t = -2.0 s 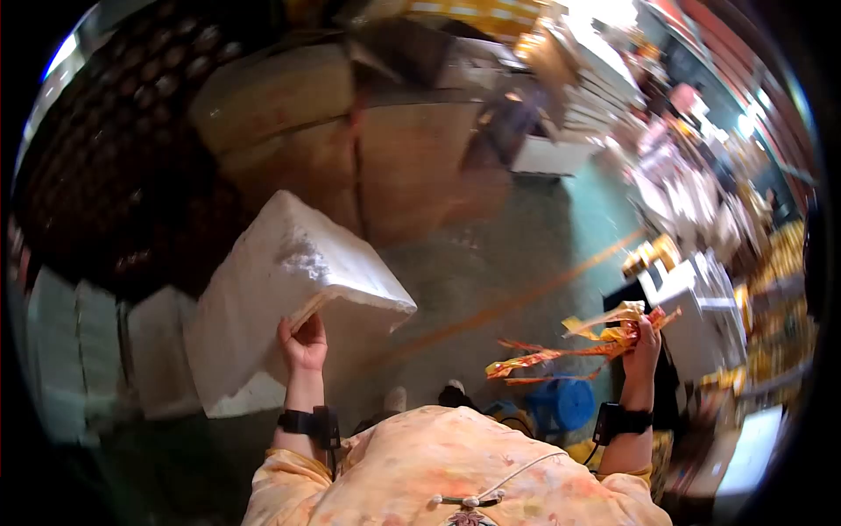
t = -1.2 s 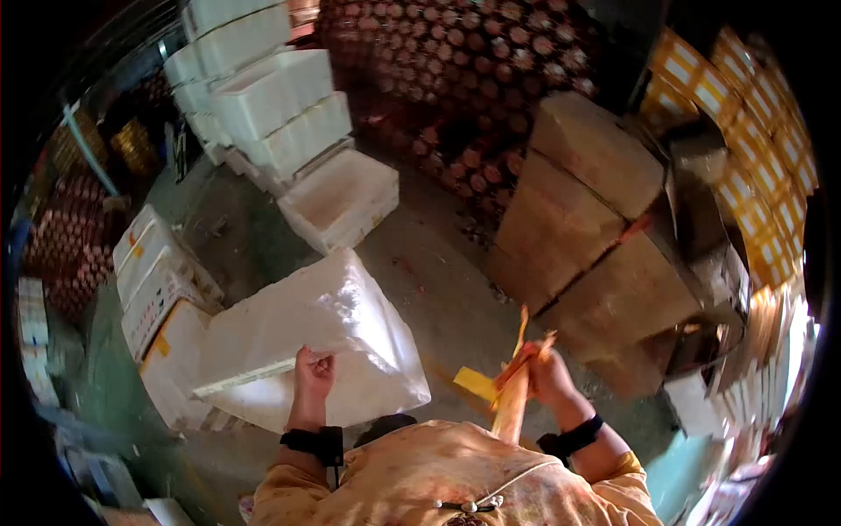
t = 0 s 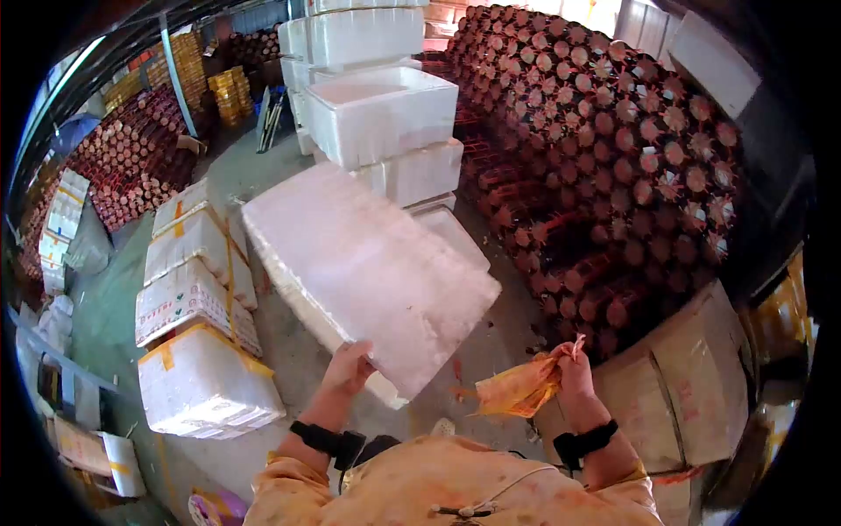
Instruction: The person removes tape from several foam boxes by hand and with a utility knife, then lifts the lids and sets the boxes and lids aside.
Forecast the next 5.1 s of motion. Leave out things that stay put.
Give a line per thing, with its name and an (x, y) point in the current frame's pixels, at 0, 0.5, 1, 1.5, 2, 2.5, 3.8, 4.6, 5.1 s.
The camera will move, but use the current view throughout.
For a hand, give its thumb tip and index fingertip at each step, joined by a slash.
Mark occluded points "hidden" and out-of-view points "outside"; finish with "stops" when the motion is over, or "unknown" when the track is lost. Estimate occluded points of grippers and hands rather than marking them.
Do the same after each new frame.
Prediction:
plain white foam box: (368, 279) (481, 227) (412, 219) (386, 222) (355, 266) stops
bunch of orange printed tape scraps: (532, 381) (553, 314) (463, 222) (439, 228) (353, 184) (243, 240) (243, 308) (269, 338) (339, 389)
loose orange tape strip: hidden hidden hidden hidden hidden (291, 272) (369, 331) stops
left hand: (368, 343)/(378, 336) (412, 253)/(433, 248) (367, 278)/(381, 271) (360, 272)/(372, 272) (342, 251)/(315, 259) (302, 311)/(275, 311) (201, 440)/(201, 445) (277, 358)/(272, 360) (342, 396)/(334, 397)
right hand: (559, 362)/(556, 355) (578, 282)/(575, 271) (467, 194)/(466, 194) (428, 212)/(431, 212) (347, 172)/(342, 181) (234, 241)/(230, 253) (232, 291)/(229, 297) (250, 330)/(250, 341) (344, 326)/(348, 328)

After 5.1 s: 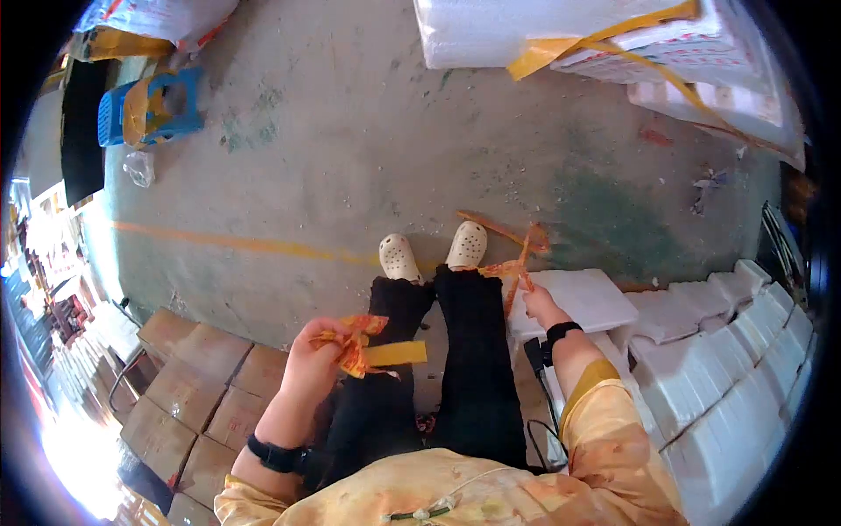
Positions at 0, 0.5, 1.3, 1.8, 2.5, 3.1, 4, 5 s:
bunch of orange printed tape scraps: (357, 347) (339, 337) (350, 291) (370, 379) hidden hidden hidden hidden
loose orange tape strip: (513, 234) (513, 234) (522, 246) (469, 281) (204, 390) hidden hidden hidden
left hand: (340, 347)/(342, 328) (329, 342)/(329, 325) (340, 294)/(339, 278) (387, 413)/(374, 348) unknown
right hand: (522, 289)/(517, 290) (527, 285)/(525, 287) (508, 244)/(509, 246) (465, 319)/(477, 304) unknown

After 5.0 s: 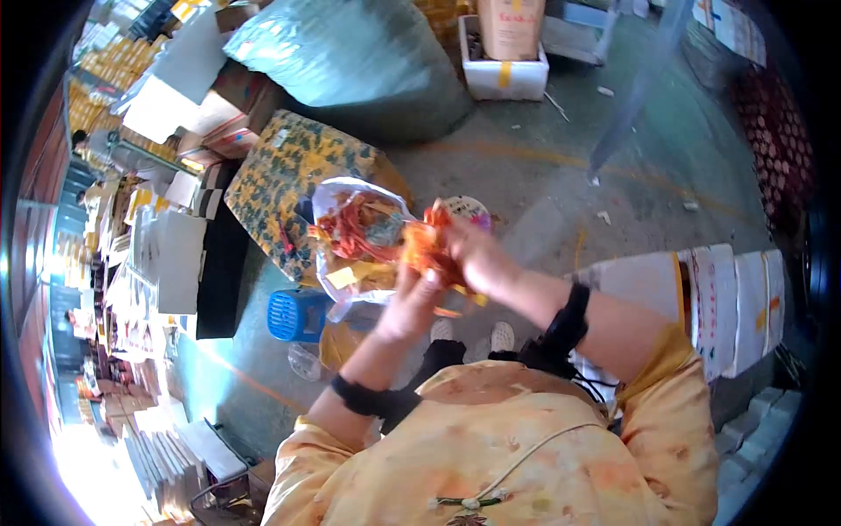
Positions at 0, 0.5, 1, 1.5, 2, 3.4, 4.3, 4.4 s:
bunch of orange printed tape scraps: (431, 252) (438, 209) (366, 227) (379, 251) (376, 246) (363, 244) stops
white foam box with yellow-taped rim: (631, 289) (631, 289) (631, 289) (631, 289) (628, 329) (560, 325) (521, 311) (519, 312)
foam box stack with red and green print: (733, 305) (733, 305) (733, 305) (733, 305) (733, 305) (701, 344) (712, 342) (711, 341)
left hand: (429, 270)/(437, 239) (380, 223)/(396, 217) (341, 215)/(342, 210) (383, 247)/(380, 243) (379, 214)/(375, 199) (562, 455)/(571, 442) (585, 429)/(589, 419) (574, 428)/(582, 419)
right hand: (442, 237)/(425, 220) (440, 196)/(445, 182) (395, 267)/(386, 235) (558, 319)/(565, 304) (670, 384)/(678, 381) (644, 419)/(642, 410) (676, 423)/(676, 420) (677, 425)/(678, 422)

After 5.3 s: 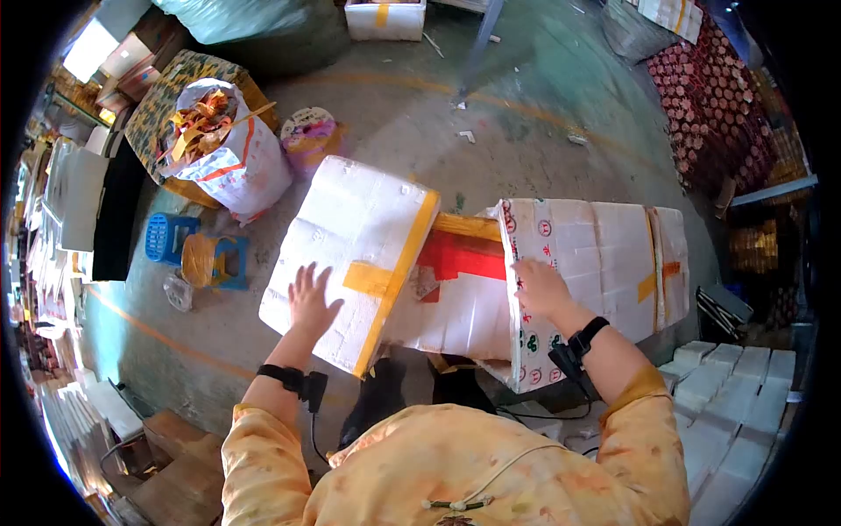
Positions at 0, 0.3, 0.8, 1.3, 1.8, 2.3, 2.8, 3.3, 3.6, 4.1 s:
white foam box with yellow-taped rim: (350, 260) (348, 260) (338, 265) (370, 326) (395, 389) (372, 399) (324, 352) (322, 320) (325, 315) (331, 314)
stained foam box with red tape: (453, 296) (453, 296) (453, 296) (468, 310) hidden hidden hidden hidden hidden hidden
foam box stack with red and green print: (591, 279) (585, 271) (585, 271) (595, 303) (584, 331) (582, 328) (556, 327) (530, 346) stops
long yellow tape strip: (468, 318) (468, 318) (468, 318) (465, 312) (461, 305) (437, 329) (406, 346) (385, 342) (380, 331) (582, 382)
left hand: (340, 301)/(328, 270) (325, 333)/(315, 301) (292, 329)/(274, 301) (316, 394)/(305, 366) (342, 446)/(350, 426) (294, 383)/(298, 370) (278, 412)/(274, 376) (302, 414)/(303, 390) (306, 413)/(309, 389) (290, 406)/(299, 382)
right hand: (518, 287)/(518, 270) (457, 261)/(465, 236) (395, 267)/(407, 259) (450, 318)/(445, 314) (507, 373)/(491, 359) (447, 400)/(444, 394) (411, 441)/(419, 428) (361, 342)/(371, 329) (356, 323)/(362, 321) (645, 414)/(642, 410)

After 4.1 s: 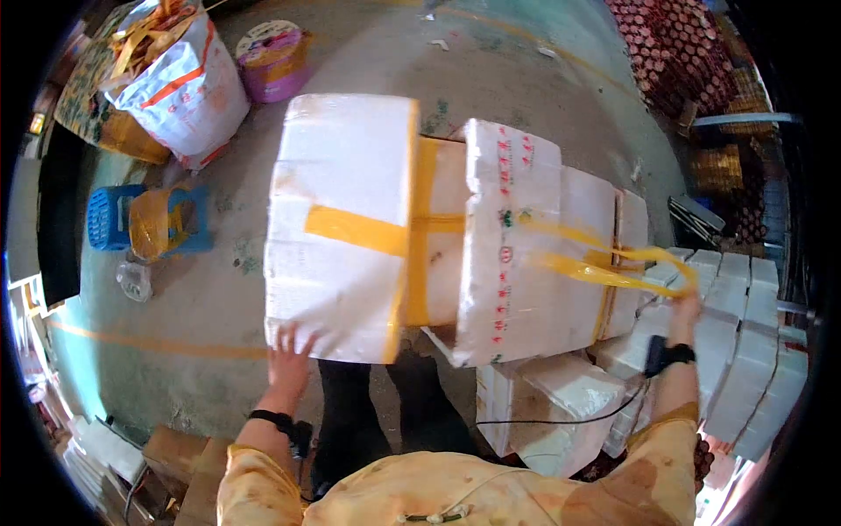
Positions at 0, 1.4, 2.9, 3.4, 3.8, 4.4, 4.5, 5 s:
white foam box with yellow-taped rim: (342, 227) (259, 247) (171, 433) (213, 501) outside (227, 519) (228, 525) outside
stained foam box with red tape: hidden hidden (278, 487) outside outside (356, 359) (339, 340) (332, 236)
foam lid with crossed yellow tape: (438, 230) (438, 230) (249, 297) (220, 311) (214, 303) (390, 183) (429, 174) (390, 170)
long yellow tape strip: (618, 267) (527, 255) (477, 270) (500, 286) (474, 292) stops
left hand: (309, 371)/(313, 334) (309, 396)/(319, 374) (212, 469)/(208, 446) (237, 503)/(222, 487) outside/(254, 518) outside outside outside
right hand: (692, 285)/(686, 283) (499, 326)/(498, 308) (502, 300)/(491, 294) (553, 324)/(552, 317) (506, 356)/(500, 344) (452, 365)/(452, 352) (457, 350)/(466, 339) outside

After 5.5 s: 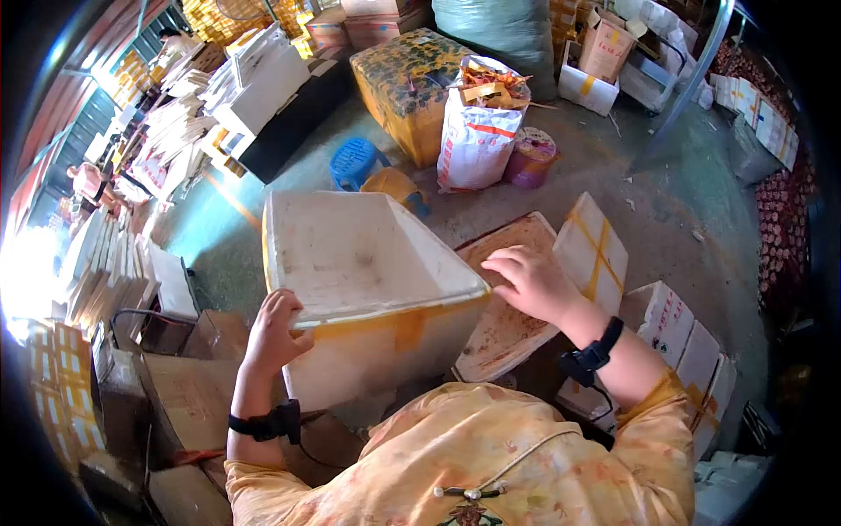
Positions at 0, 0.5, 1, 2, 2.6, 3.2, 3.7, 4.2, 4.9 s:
white foam box with yellow-taped rim: (368, 292) (299, 242) (291, 267) (260, 135) (317, 133) (329, 119) (350, 68) (393, 10) outside
stained foam box with red tape: (506, 302) (506, 302) (506, 302) (506, 302) (515, 268) (522, 266) (592, 216) (705, 242) (699, 333)
foam lid with crossed yellow tape: (591, 254) (591, 254) (591, 254) (591, 254) (591, 254) (591, 206) hidden hidden (668, 277)
left hand: (306, 331)/(296, 311) (257, 282)/(251, 265) (252, 319)/(240, 303) (200, 181)/(206, 184) (259, 156)/(260, 163) (327, 183)/(324, 192) (327, 110)/(322, 120) (350, 60)/(325, 53) outside
right hand: (499, 287)/(491, 266) (356, 255)/(355, 250) (335, 277)/(340, 274) (412, 173)/(419, 169) (453, 232)/(464, 233) (475, 239)/(482, 240) (645, 189)/(652, 194) (747, 246)/(742, 253) (727, 317)/(739, 318)

